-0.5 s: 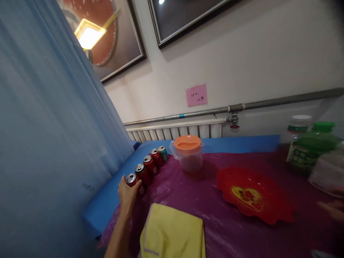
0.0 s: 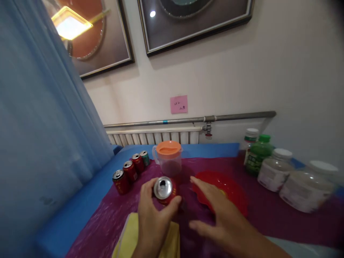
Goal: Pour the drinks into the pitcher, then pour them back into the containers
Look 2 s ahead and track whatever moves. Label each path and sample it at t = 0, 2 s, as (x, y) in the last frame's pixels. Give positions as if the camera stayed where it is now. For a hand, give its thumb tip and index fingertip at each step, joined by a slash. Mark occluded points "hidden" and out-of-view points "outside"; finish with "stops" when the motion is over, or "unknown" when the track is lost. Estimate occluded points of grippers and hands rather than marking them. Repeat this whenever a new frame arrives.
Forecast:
red soda can: (166, 192) (216, 178)
right hand: (195, 219)/(191, 181) (219, 189)/(214, 166)

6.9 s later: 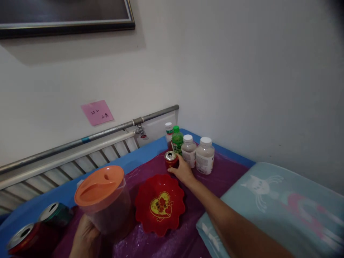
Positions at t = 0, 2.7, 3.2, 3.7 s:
red soda can: (171, 161) (163, 152) stops
right hand: (169, 168)/(171, 153) (168, 166)/(168, 164) (169, 165)/(169, 162) (160, 174)/(158, 165)

